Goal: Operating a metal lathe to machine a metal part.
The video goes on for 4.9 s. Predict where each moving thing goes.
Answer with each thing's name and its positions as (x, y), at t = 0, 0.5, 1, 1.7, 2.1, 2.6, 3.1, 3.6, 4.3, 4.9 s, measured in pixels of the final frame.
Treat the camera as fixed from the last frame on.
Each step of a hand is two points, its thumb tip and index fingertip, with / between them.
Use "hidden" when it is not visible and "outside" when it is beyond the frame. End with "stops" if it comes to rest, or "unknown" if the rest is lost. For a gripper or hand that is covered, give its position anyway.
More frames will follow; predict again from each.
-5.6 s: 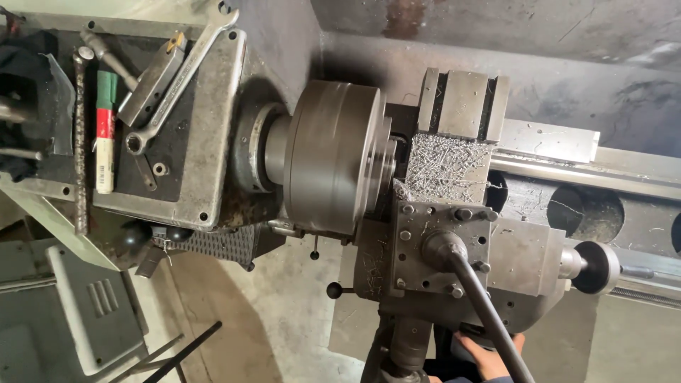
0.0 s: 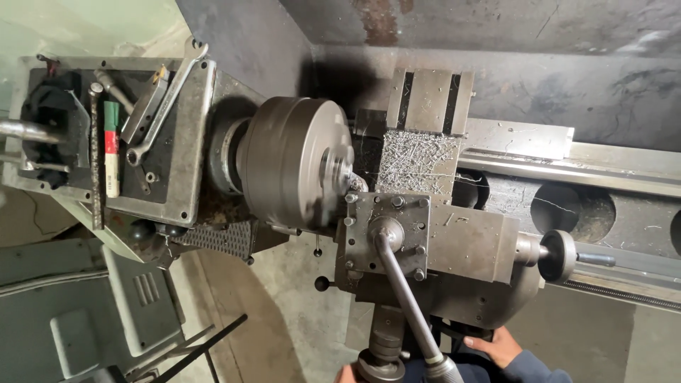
silver cross-slide handwheel: hidden hidden outside (369, 360) (376, 359) (383, 380) (384, 380) (386, 379) (369, 368) (397, 370)
dark carriage handwheel: (464, 329) (474, 326) (462, 368) stops
right hand: (468, 340)/(470, 315) (487, 339)/(504, 310) outside outside outside/(366, 360) (378, 373)/(341, 335) outside outside (385, 374)/(366, 367) outside/(346, 378)

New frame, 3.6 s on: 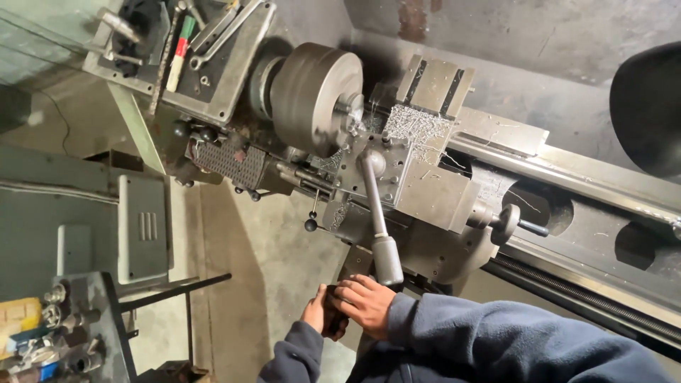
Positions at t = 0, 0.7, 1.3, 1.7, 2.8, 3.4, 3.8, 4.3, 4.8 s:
silver cross-slide handwheel: (338, 303) (327, 308) (349, 303) (348, 319) (345, 303) (344, 304) (343, 305) (341, 299) (336, 303)
dark carriage handwheel: (393, 268) (393, 268) (393, 268) (393, 268) (393, 268) (430, 291) (427, 292) (431, 292) (417, 290)
left hand: (316, 282)/(343, 302) (335, 292)/(333, 302) (369, 308)/(340, 307) (361, 320)/(350, 316) (336, 283)/(329, 299) (364, 301)/(374, 313) (342, 284)/(368, 314) (347, 311)/(350, 311) (365, 322)/(372, 324)
right hand: (358, 321)/(336, 300) (338, 301)/(325, 290) (328, 317)/(307, 296) (313, 324)/(295, 304) (411, 332)/(397, 309) (435, 300)/(431, 285) (426, 302)/(431, 290) (433, 305)/(449, 284) (437, 301)/(458, 286)

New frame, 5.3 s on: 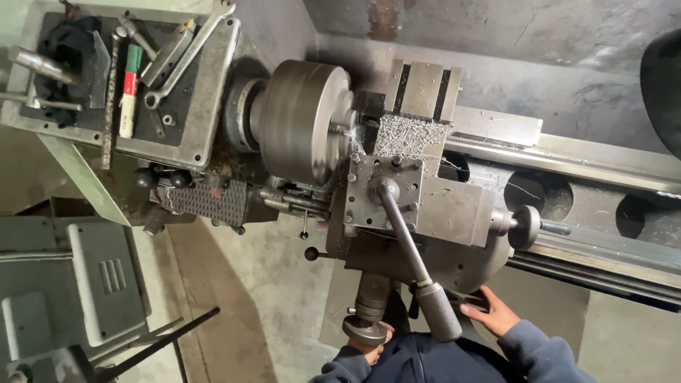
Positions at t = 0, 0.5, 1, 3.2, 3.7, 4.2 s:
silver cross-slide handwheel: (364, 330) (377, 337) (395, 338) (389, 328) (384, 328) (377, 333)
dark carriage handwheel: (460, 299) (455, 308) (474, 307) (452, 293) stops
left hand: (394, 333)/(397, 333) (370, 347)/(374, 336) (373, 342)/(396, 322) (389, 335)/(374, 296) (362, 324)/(388, 307) (377, 336)/(378, 311)
right hand: (463, 306)/(471, 282) (471, 319)/(469, 308) (488, 316)/(477, 297) (412, 325)/(397, 326) (398, 315)/(380, 313) (402, 332)/(385, 334)

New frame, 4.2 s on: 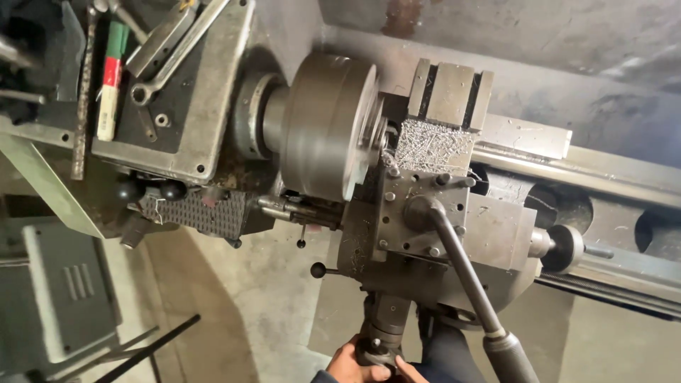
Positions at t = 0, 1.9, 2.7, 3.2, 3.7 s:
silver cross-slide handwheel: (378, 356) (384, 353) (377, 361) (395, 351) (378, 350)
left hand: (385, 367)/(381, 334) (377, 351)/(388, 316) (402, 369)/(362, 324) (384, 351)/(398, 329) (402, 362)/(390, 331)
right hand: (401, 352)/(382, 353) (396, 348)/(373, 354) (387, 355)/(370, 358) unknown

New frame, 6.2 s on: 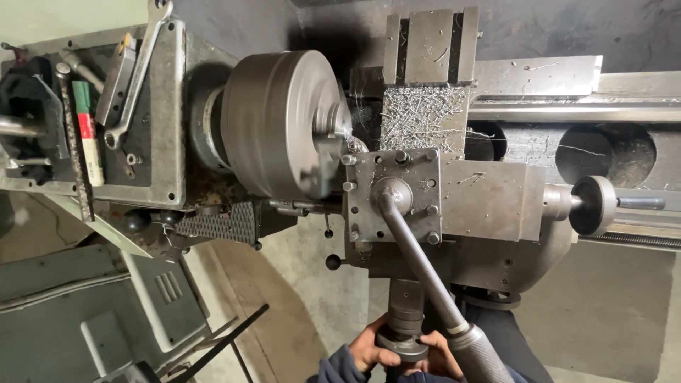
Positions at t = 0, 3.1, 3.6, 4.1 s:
silver cross-slide handwheel: (401, 344) (394, 343) (387, 350) (380, 355)
dark carriage handwheel: (486, 298) (486, 298) (494, 296) (473, 308)
left hand: (392, 352)/(408, 316) (407, 359)/(398, 332) unknown
right hand: (422, 356)/(396, 354) (484, 354)/(460, 365) (498, 307)/(491, 289) (492, 320)/(472, 299)

